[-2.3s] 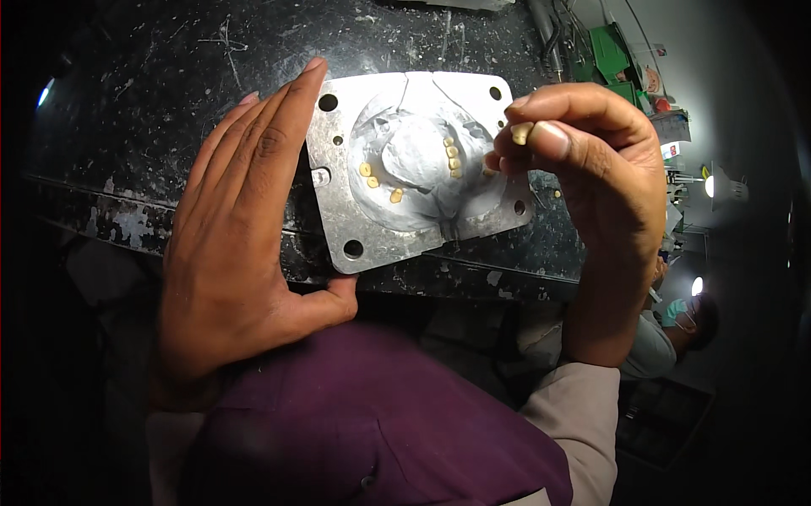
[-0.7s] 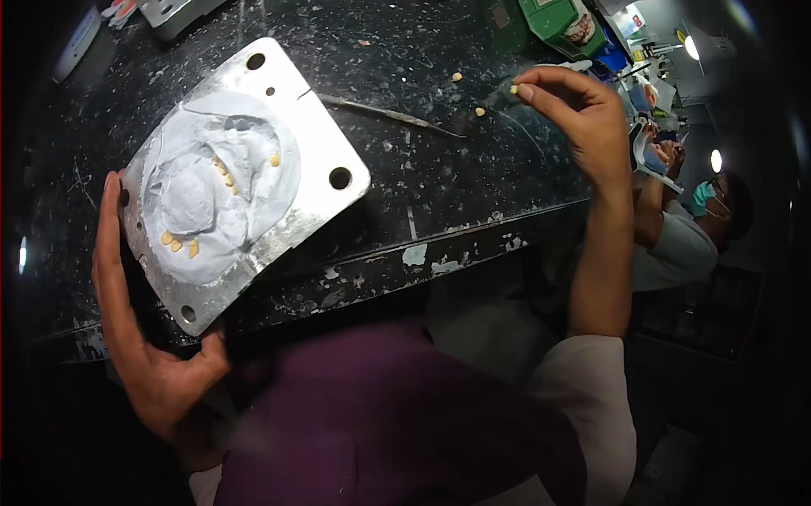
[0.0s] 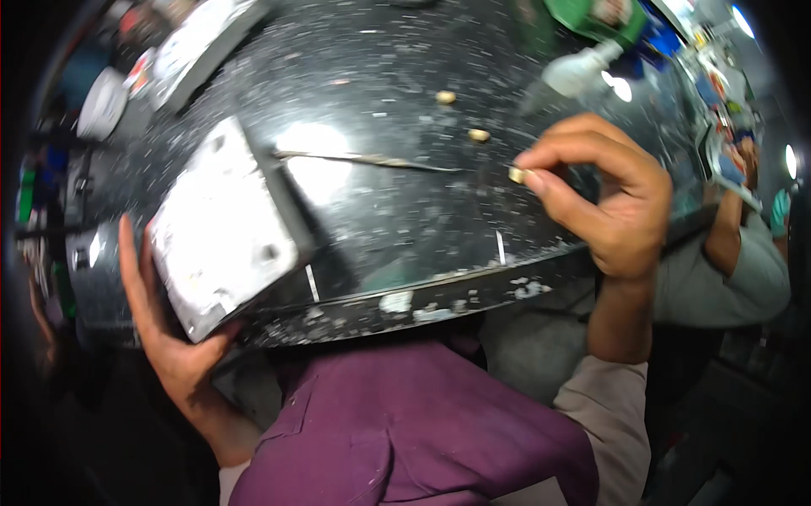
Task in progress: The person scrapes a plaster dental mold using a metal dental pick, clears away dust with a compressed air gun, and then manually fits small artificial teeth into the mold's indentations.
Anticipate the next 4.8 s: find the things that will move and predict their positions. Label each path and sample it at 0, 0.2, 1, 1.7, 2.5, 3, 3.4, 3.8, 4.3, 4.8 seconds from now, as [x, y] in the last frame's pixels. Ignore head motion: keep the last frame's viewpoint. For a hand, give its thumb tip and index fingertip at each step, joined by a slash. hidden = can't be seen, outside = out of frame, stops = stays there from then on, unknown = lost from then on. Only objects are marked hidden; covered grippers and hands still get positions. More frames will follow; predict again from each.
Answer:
metal flask with plaster dental mold: [226, 228] [236, 228] [175, 284] [178, 286] [175, 285] [175, 282] [177, 281] [180, 279] [182, 277] [210, 255]
small yellowish artificial tooth: [517, 175] [426, 189] [204, 217] [193, 223] [192, 223] [196, 217] [193, 221] [190, 221] [207, 206] [237, 181]
left hand: [229, 325]/[130, 215] [250, 327]/[121, 193] [244, 345]/[115, 211] [241, 345]/[121, 216] stops
right hand: [535, 177]/[531, 159] [452, 186]/[424, 164] [221, 195]/[178, 201] [203, 212]/[171, 211] [198, 197]/[167, 201] [204, 198]/[173, 197] [212, 209]/[179, 208] [198, 219]/[181, 200] [193, 207]/[167, 221] [258, 184]/[211, 157]

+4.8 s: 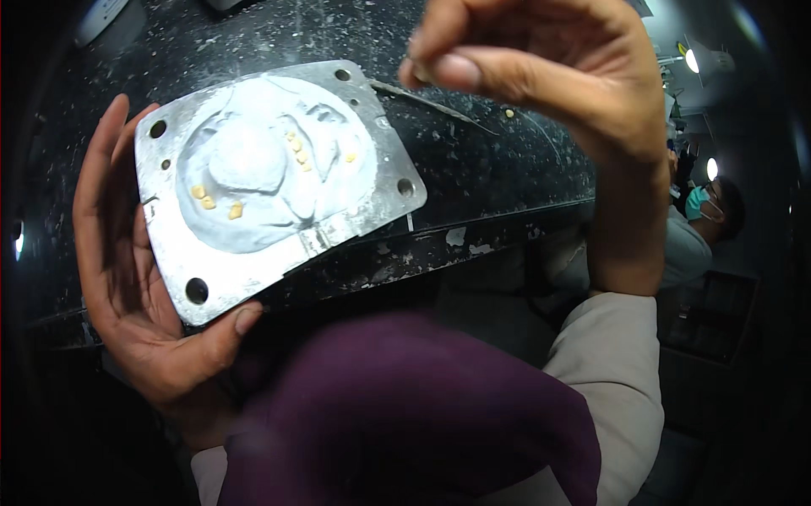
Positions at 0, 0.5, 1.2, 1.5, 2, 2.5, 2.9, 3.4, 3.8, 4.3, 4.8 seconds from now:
metal flask with plaster dental mold: [272, 171] [277, 174] [284, 175] [286, 180] [288, 182] [280, 185] [298, 181] [291, 192] [291, 191] [297, 190] [282, 197]
small yellowish artificial tooth: [421, 73] [497, 188] [488, 182] [480, 185] [485, 183] [487, 185] [482, 127] [307, 122] [291, 122] [290, 124] [257, 134]
left hand: [251, 312]/[112, 110] [249, 313]/[115, 116] [284, 299]/[134, 106] [287, 300]/[130, 106] [278, 295]/[120, 109] [278, 291]/[120, 101] [318, 270]/[138, 88] [284, 289]/[141, 91] [285, 290]/[144, 91] [294, 284]/[146, 89] [289, 288]/[136, 94]
right hand: [439, 86]/[410, 38] [510, 188]/[501, 173] [496, 189]/[497, 173] [492, 186]/[495, 178] [497, 186]/[499, 180] [502, 184]/[501, 175] [478, 143]/[483, 108] [335, 105]/[294, 79] [309, 119]/[274, 90] [303, 109]/[263, 87] [261, 122]/[206, 104]

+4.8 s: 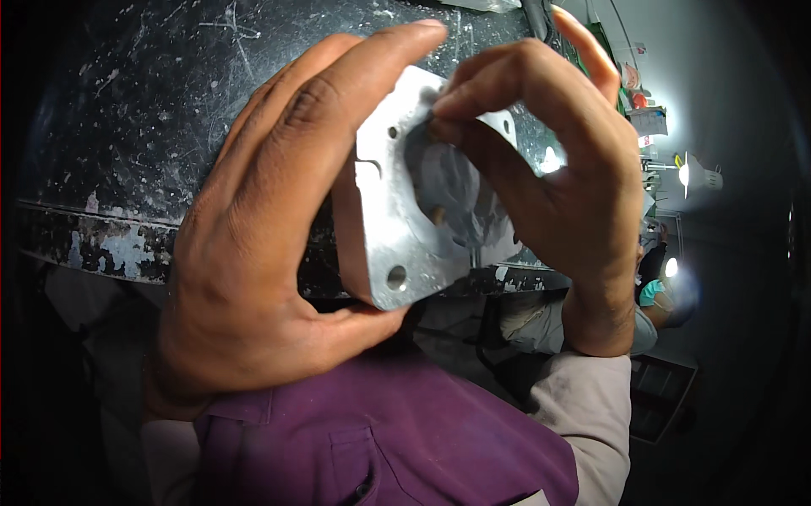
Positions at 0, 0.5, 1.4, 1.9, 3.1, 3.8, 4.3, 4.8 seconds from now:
metal flask with plaster dental mold: [424, 190] [407, 176] [405, 173] [405, 173] [398, 198] [420, 157] [425, 140] [426, 155]
small yellowish artificial tooth: [433, 130] [366, 131] [356, 140] [356, 140] [356, 224] [382, 176] [391, 157] [390, 175]
small yellowish artificial tooth: [552, 161] [552, 161] [559, 162] [614, 213] [486, 161] [456, 93] [452, 78] [448, 70]
left hand: [407, 269]/[420, 26] [342, 284]/[320, 44] [307, 466]/[321, 356] [341, 311]/[323, 60] [367, 326]/[378, 48] [370, 260]/[418, 47] [378, 258]/[419, 34] unknown
right hand: [447, 124]/[440, 84] [613, 212]/[616, 201] [553, 159]/[554, 148] [584, 200]/[588, 183] [484, 170]/[478, 143] [463, 115]/[474, 94] [468, 101]/[474, 77] [467, 115]/[459, 80]

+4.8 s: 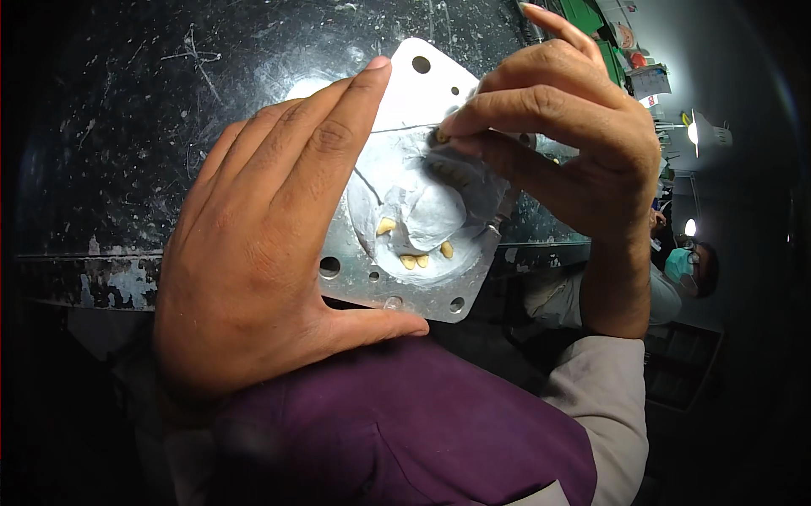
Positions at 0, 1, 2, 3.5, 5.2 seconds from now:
metal flask with plaster dental mold: [432, 198] [439, 239] [438, 241] [435, 240] [419, 235]
small yellowish artificial tooth: [397, 235] [403, 280] [401, 282] [398, 284] hidden
small yellowish artificial tooth: [442, 135] [464, 192] [460, 192] [472, 189] [454, 180]
right hand: [470, 153]/[457, 124] [485, 182]/[482, 161] [482, 193]/[473, 170] [496, 178]/[497, 161] [498, 208]/[511, 179]

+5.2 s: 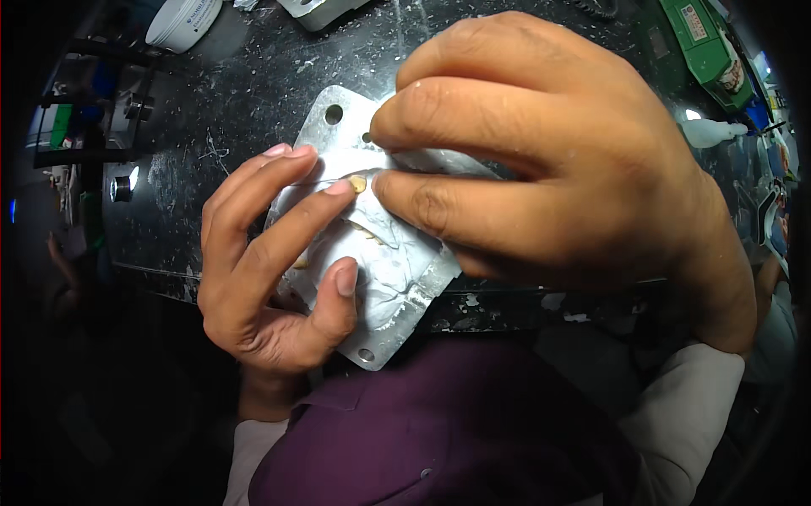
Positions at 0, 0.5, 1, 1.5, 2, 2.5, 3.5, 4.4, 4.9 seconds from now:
metal flask with plaster dental mold: [367, 234] [384, 228] [410, 225] [432, 222] [426, 223] [423, 221] [407, 227] [368, 225] [368, 225]
small yellowish artificial tooth: hidden hidden [350, 259] [369, 253] [364, 250] [363, 249] [358, 247] [295, 247] [295, 247]
small yellowish artificial tooth: [357, 183] [370, 184] [385, 181] [405, 173] [410, 171] [405, 173] [393, 174] [629, 243] [603, 251]
left hand: [355, 260]/[337, 183] [376, 262]/[345, 182] [369, 265]/[317, 128] [379, 253]/[326, 126] [378, 251]/[321, 128] [378, 250]/[320, 127] [274, 200]/[259, 114] [171, 254]/[171, 209] [198, 224]/[199, 168]
right hand: [433, 206]/[393, 175] [433, 197]/[403, 160] [426, 170]/[400, 137] [446, 155]/[428, 127] [480, 192]/[417, 171] [472, 196]/[409, 176] [433, 182]/[388, 160] [638, 248]/[642, 229] [613, 256]/[620, 250]

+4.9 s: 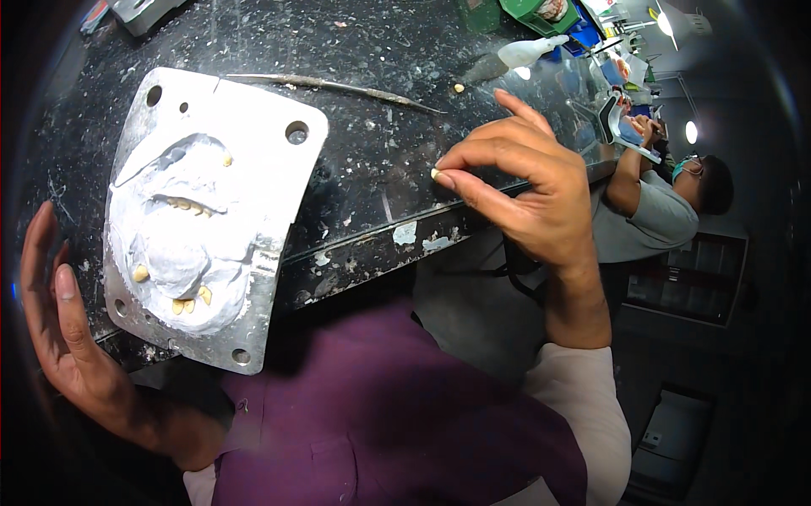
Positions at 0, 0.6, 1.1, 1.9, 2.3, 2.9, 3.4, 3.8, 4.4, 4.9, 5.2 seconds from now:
metal flask with plaster dental mold: [196, 218] [196, 218] [225, 193] [215, 216] [219, 215] [226, 214] [226, 214] [233, 209] [231, 208] [184, 222] [179, 224]
small yellowish artificial tooth: [141, 273] [141, 273] [168, 245] [184, 270] [185, 269] [187, 267] [185, 268] [185, 268] [189, 259] [177, 260] [170, 260]
small yellowish artificial tooth: [435, 173] [425, 169] [430, 164] [245, 138] [251, 138] [242, 139] [239, 141] [240, 143] [235, 141] [166, 163] [153, 168]
left hand: [52, 276]/[46, 214] [72, 254]/[66, 191] [222, 338]/[134, 161] [243, 352]/[123, 203] unknown
right hand: [447, 175]/[452, 166] [432, 169]/[432, 164] [432, 164]/[434, 158] [250, 133]/[202, 123] [257, 129]/[211, 119] [242, 133]/[205, 118] [239, 120]/[211, 104] [230, 133]/[204, 106] [255, 113]/[229, 91] [502, 98]/[500, 84] [452, 86]/[451, 75]

